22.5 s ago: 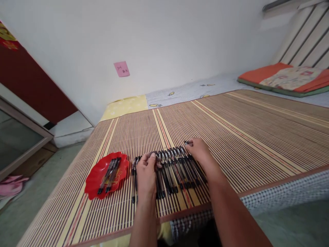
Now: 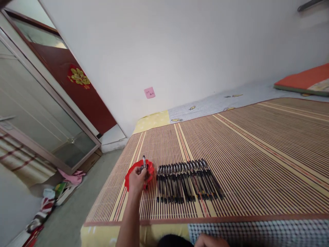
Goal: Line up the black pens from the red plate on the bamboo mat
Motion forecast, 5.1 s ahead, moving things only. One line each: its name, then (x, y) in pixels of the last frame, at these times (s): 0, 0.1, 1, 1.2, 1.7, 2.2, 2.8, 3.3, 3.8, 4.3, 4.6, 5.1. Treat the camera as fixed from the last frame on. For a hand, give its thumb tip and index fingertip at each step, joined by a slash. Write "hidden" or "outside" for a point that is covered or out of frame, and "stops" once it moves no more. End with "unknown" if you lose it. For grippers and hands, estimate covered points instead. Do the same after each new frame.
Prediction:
black pen: (144, 165) (153, 163) (205, 167) (200, 171) (192, 170) (194, 170) (197, 178) (199, 186) (194, 173) (195, 171) (201, 170) (193, 172)
black and clear pen cap: (144, 158) (152, 156) (211, 156) (221, 158) (203, 163) (204, 163) (207, 163) (222, 155) (218, 157) (211, 161) (215, 162) (223, 165)
left hand: (147, 167)/(145, 171) (154, 163)/(153, 166) (205, 169)/(203, 174) (202, 170)/(200, 171) (196, 171)/(193, 173) (197, 168)/(197, 175) (200, 170)/(200, 173) (202, 173)/(205, 185) (203, 172)/(201, 177) (195, 169)/(200, 171) (201, 170)/(208, 171) (193, 167)/(197, 171)

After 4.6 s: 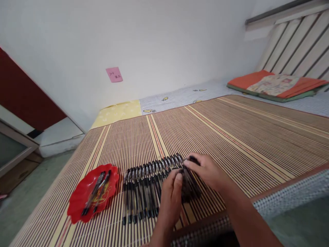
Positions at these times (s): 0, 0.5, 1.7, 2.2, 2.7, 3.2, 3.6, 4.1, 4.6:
black pen: (179, 173) (170, 176) (169, 176) (170, 176) (201, 191) (216, 207) (216, 206) (184, 182) (194, 184)
black and clear pen cap: (194, 160) (196, 159) (198, 162) (201, 166) (203, 163) (193, 159) (196, 156) (184, 171) (191, 152)
left hand: (180, 173)/(186, 172) (170, 170)/(174, 174) (168, 169)/(172, 174) (168, 170)/(172, 174) (200, 194)/(208, 195) (218, 214)/(221, 211) (219, 211)/(224, 211) (186, 176)/(185, 177) (194, 180)/(195, 188)
right hand: (186, 161)/(187, 165) (191, 160)/(195, 165) (193, 163)/(195, 168) (197, 168)/(198, 171) (197, 164)/(197, 166) (191, 160)/(184, 160) (192, 156)/(188, 157) (180, 160)/(173, 166) (189, 154)/(189, 153)

